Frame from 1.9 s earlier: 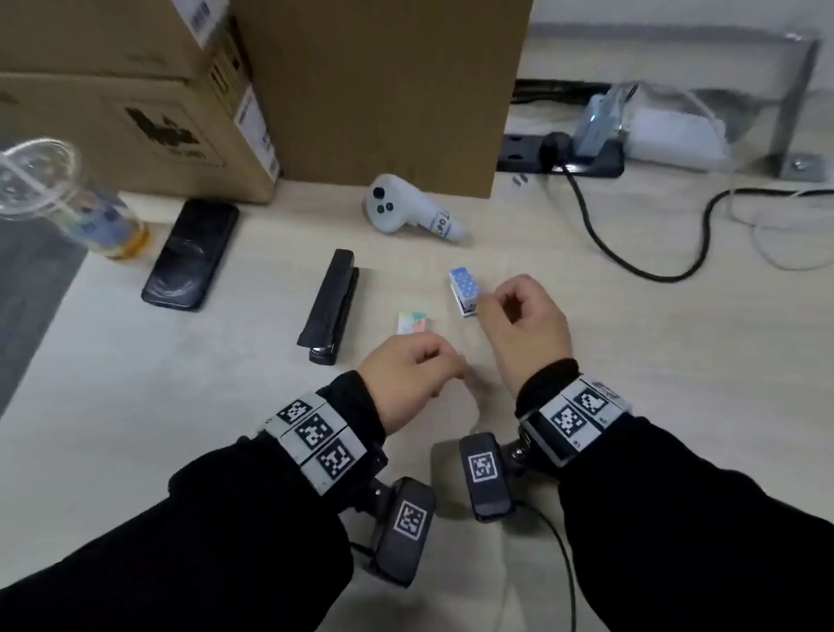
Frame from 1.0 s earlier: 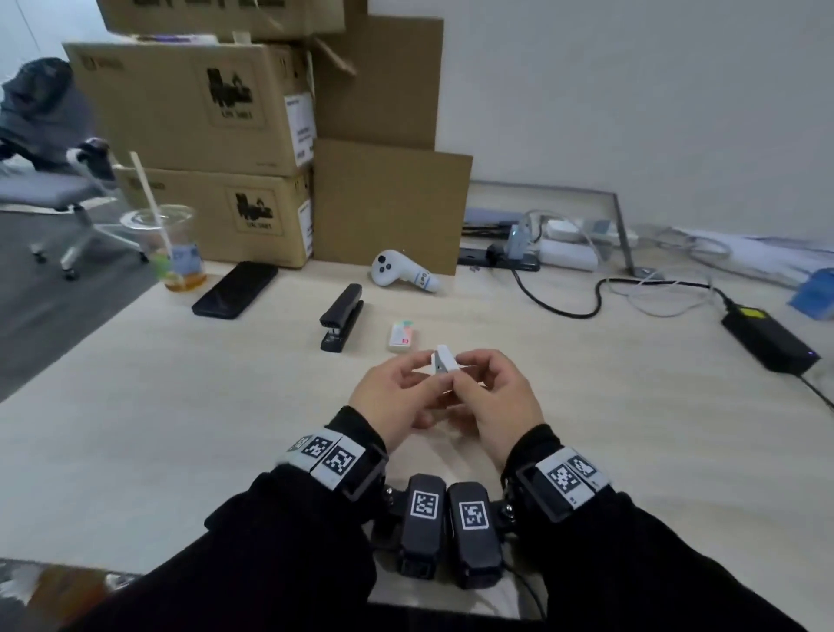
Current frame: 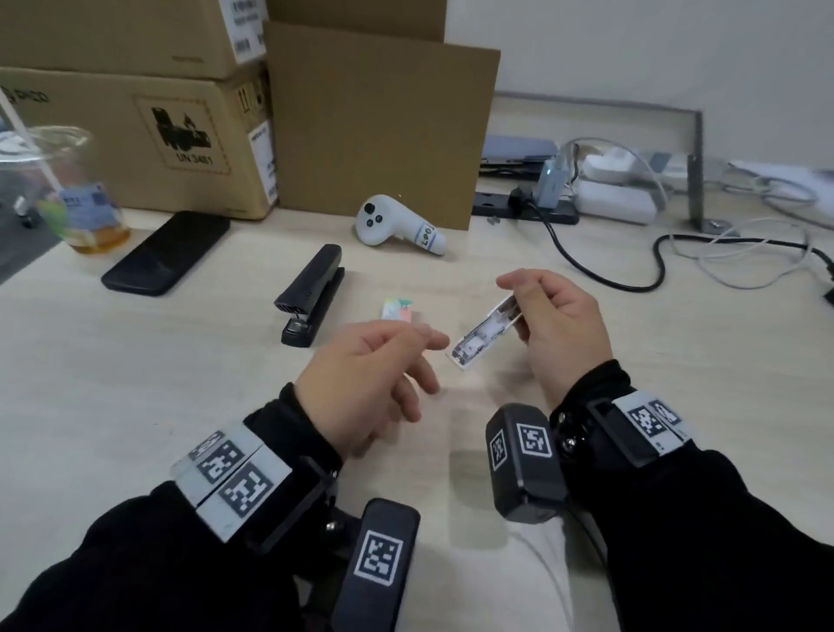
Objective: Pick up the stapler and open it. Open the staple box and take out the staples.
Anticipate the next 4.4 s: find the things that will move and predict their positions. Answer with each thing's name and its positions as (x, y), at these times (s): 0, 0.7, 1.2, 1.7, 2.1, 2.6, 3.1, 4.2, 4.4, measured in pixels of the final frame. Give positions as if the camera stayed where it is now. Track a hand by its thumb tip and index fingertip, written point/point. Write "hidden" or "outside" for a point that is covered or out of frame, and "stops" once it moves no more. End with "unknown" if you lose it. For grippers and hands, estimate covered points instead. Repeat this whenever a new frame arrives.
small blue and white stapler: (487, 330) (447, 378) (428, 386) stops
large black stapler: (310, 295) (311, 284) (419, 320) (418, 308) (478, 322) (472, 284) (459, 299) (498, 306) (498, 306)
left hand: (425, 326)/(444, 359) (316, 292)/(308, 262) (392, 322)/(399, 297) (408, 319)/(402, 297) (416, 322)/(400, 306) (381, 297)/(366, 282) (374, 297)/(364, 284) (359, 296)/(369, 287) (350, 296)/(359, 289)
right hand: (519, 275)/(495, 286) (466, 313)/(457, 323) (425, 320)/(428, 276) (440, 320)/(442, 309) (531, 258)/(498, 276) (568, 254)/(535, 264) (468, 293)/(486, 236) (452, 283)/(452, 288) (380, 328)/(392, 313)

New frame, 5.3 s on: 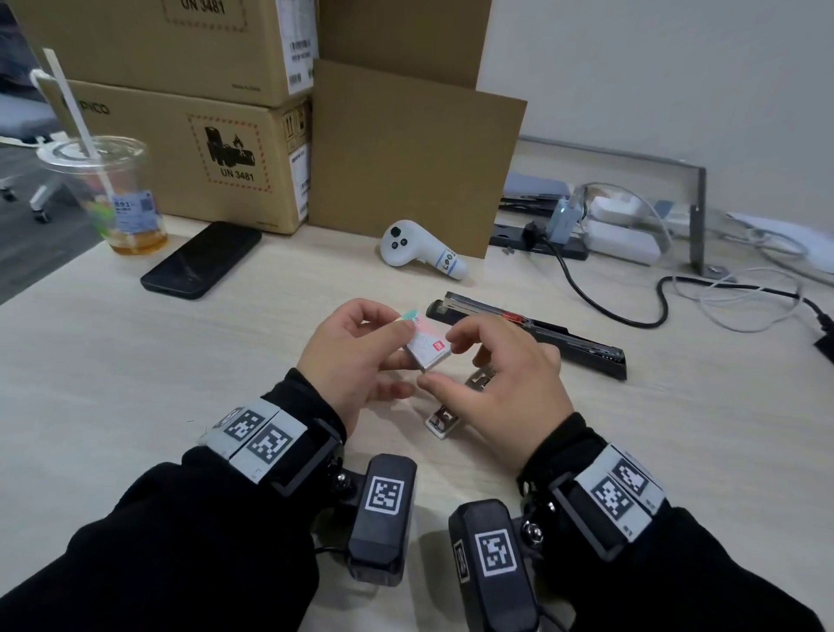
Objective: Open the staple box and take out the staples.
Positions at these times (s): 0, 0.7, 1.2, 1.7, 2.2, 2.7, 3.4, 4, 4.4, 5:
small colorful staple box: (425, 341) (414, 320) (411, 320) (426, 329) (423, 327) (408, 320) (421, 327) stops
left hand: (414, 322)/(400, 321) (390, 312)/(382, 318) (392, 315)/(394, 301) (406, 324)/(409, 309) (404, 321)/(406, 306) (389, 314)/(388, 296) (403, 322)/(403, 305) (402, 320)/(402, 303) (399, 316)/(399, 302) (404, 320)/(406, 305)
right hand: (418, 378)/(446, 344) (454, 346)/(448, 323) (457, 349)/(453, 332) (462, 330)/(470, 363) (461, 332)/(464, 357) (467, 333)/(474, 347) (458, 337)/(447, 320) (471, 329)/(470, 310) (454, 339)/(455, 319) (461, 331)/(470, 313)

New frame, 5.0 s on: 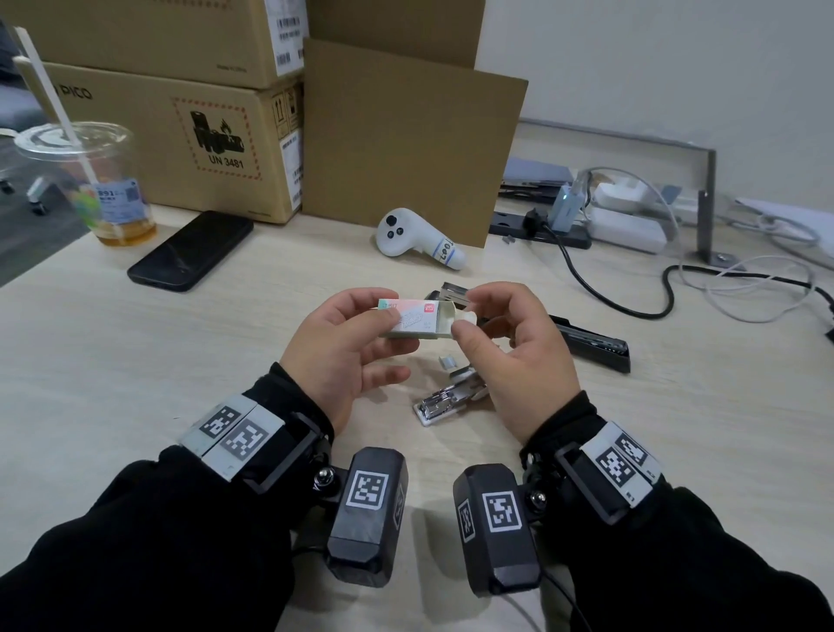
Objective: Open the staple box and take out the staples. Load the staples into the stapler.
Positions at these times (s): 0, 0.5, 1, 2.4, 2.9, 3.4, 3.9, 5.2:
small blue and white stapler: (451, 400) (451, 400) (451, 400) (451, 400) (451, 400) (468, 390) (459, 385) (383, 341)
small colorful staple box: (412, 317) (417, 320) (414, 320) (366, 337) (357, 331) (348, 325) stops
silver staple strip: hidden hidden hidden (483, 351) (483, 344) (483, 336) (505, 321) (453, 323)
left hand: (397, 312)/(399, 297) (402, 314)/(402, 298) (404, 314)/(403, 297) (384, 347)/(367, 323) (412, 351)/(414, 350) (428, 397)/(438, 382) (439, 388)/(424, 385) (394, 300)/(419, 328)
right hand: (456, 323)/(464, 304) (458, 329)/(458, 329) (451, 332)/(450, 329) (490, 348)/(482, 342) (492, 353)/(481, 352) (487, 335)/(482, 329) (512, 320)/(498, 303) (449, 331)/(455, 313)

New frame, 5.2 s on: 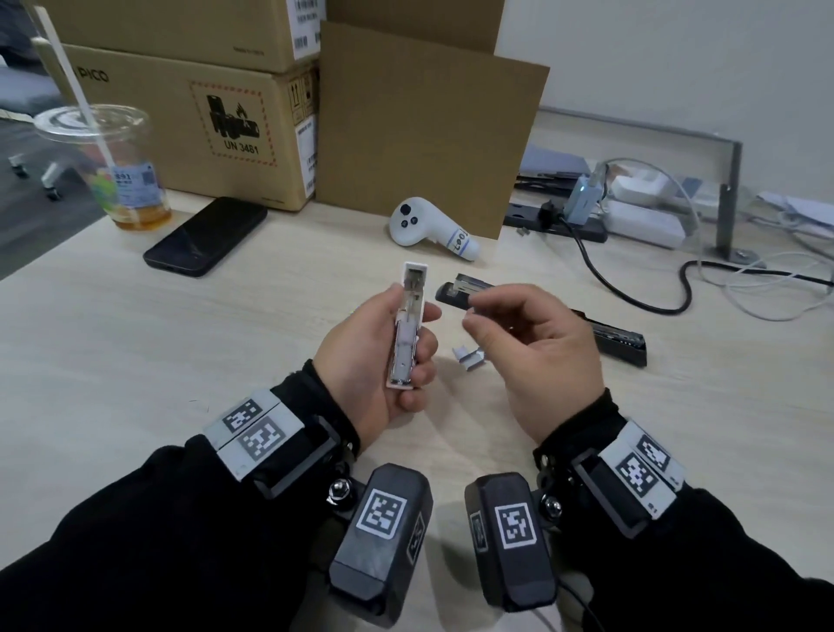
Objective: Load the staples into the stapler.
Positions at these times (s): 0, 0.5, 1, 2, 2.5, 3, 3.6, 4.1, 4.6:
small blue and white stapler: (408, 326) (421, 331) (422, 332) (417, 332) (414, 330) (440, 342) (418, 362) (421, 355) (403, 301)
silver staple strip: (470, 313) (430, 336) (424, 338) (423, 349) (417, 346) hidden hidden hidden hidden
left hand: (411, 289)/(435, 317) (420, 305)/(453, 323) (417, 307)/(458, 323) (415, 307)/(446, 319) (414, 306)/(444, 325) (441, 320)/(468, 342) (435, 319)/(458, 322) (430, 350)/(442, 287) (409, 282)/(398, 284)
right hand: (466, 321)/(474, 302) (428, 345)/(433, 333) (422, 351)/(435, 354) (428, 356)/(423, 347) (431, 358)/(419, 359) (482, 299)/(470, 279) (417, 367)/(418, 344) (414, 384)/(417, 335) (441, 337)/(450, 293)

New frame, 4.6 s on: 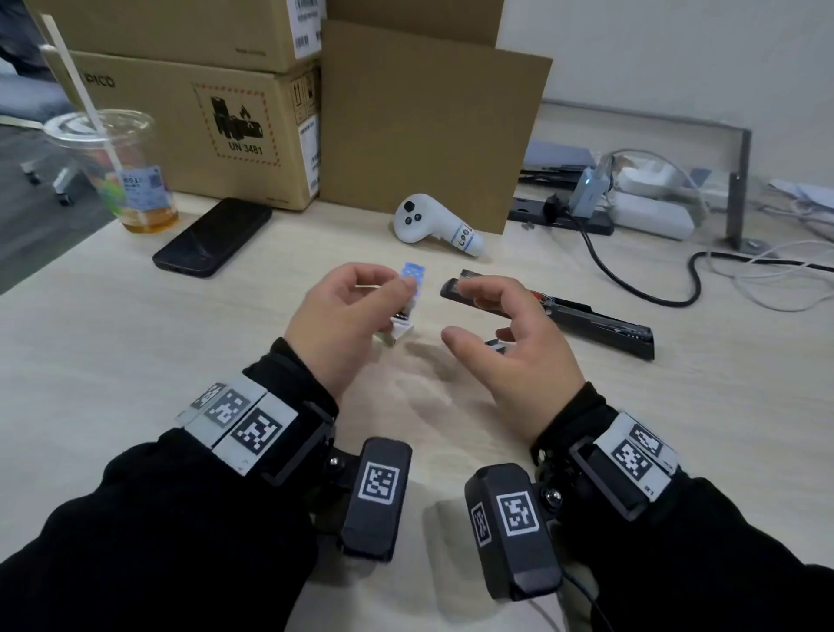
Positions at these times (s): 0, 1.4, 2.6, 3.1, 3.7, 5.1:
small blue and white stapler: (407, 298) (347, 287) stops
large black stapler: (550, 311) (532, 305) (424, 297) (435, 299) (453, 305) (462, 311)
silver staple strip: hidden (494, 347) (491, 347) (483, 333) (469, 312) (454, 307)
left hand: (413, 280)/(402, 282) (387, 263)/(398, 311) (419, 304)/(442, 326) (414, 284)/(446, 312) (428, 283)/(466, 316) (441, 283)/(475, 327)
right hand: (446, 334)/(454, 290) (542, 306)/(536, 286) (499, 340)/(489, 337) (505, 317)/(495, 308) (479, 305)/(479, 296) (462, 306)/(455, 295)

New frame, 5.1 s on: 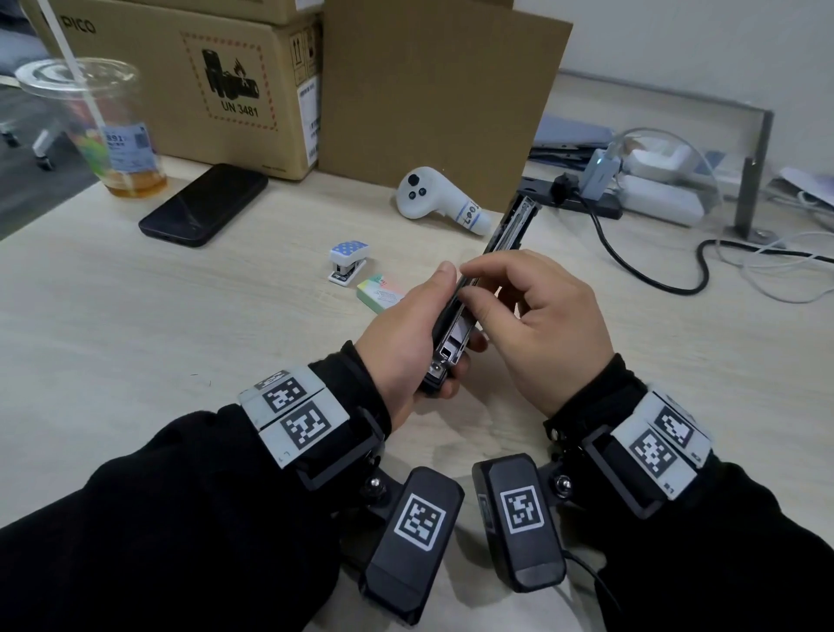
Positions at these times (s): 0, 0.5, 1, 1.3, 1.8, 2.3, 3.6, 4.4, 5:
large black stapler: (473, 289) (445, 264) (445, 267) (448, 268) (457, 275) (470, 282) (452, 273) (456, 276) (474, 282)
silver staple strip: (484, 339) (484, 339) (482, 327) (488, 319) (499, 303) (475, 295) hidden hidden hidden
silver staple strip: (471, 329) (471, 329) (471, 329) (471, 329) (471, 329) (471, 329) (471, 329) (478, 307) (484, 288)
left hand: (450, 259)/(485, 306) (408, 239)/(457, 272) (406, 241)/(456, 274) (407, 242)/(454, 276) (417, 244)/(463, 285) (431, 245)/(480, 301) (406, 238)/(459, 282) (410, 242)/(462, 284) (430, 244)/(480, 296)
right hand: (471, 284)/(464, 273) (509, 284)/(493, 290) (471, 334)/(475, 315) (504, 311)/(500, 319) (506, 282)/(503, 276) (491, 276)/(487, 263) (505, 288)/(493, 287) (489, 306)/(476, 295) (495, 275)/(489, 287)

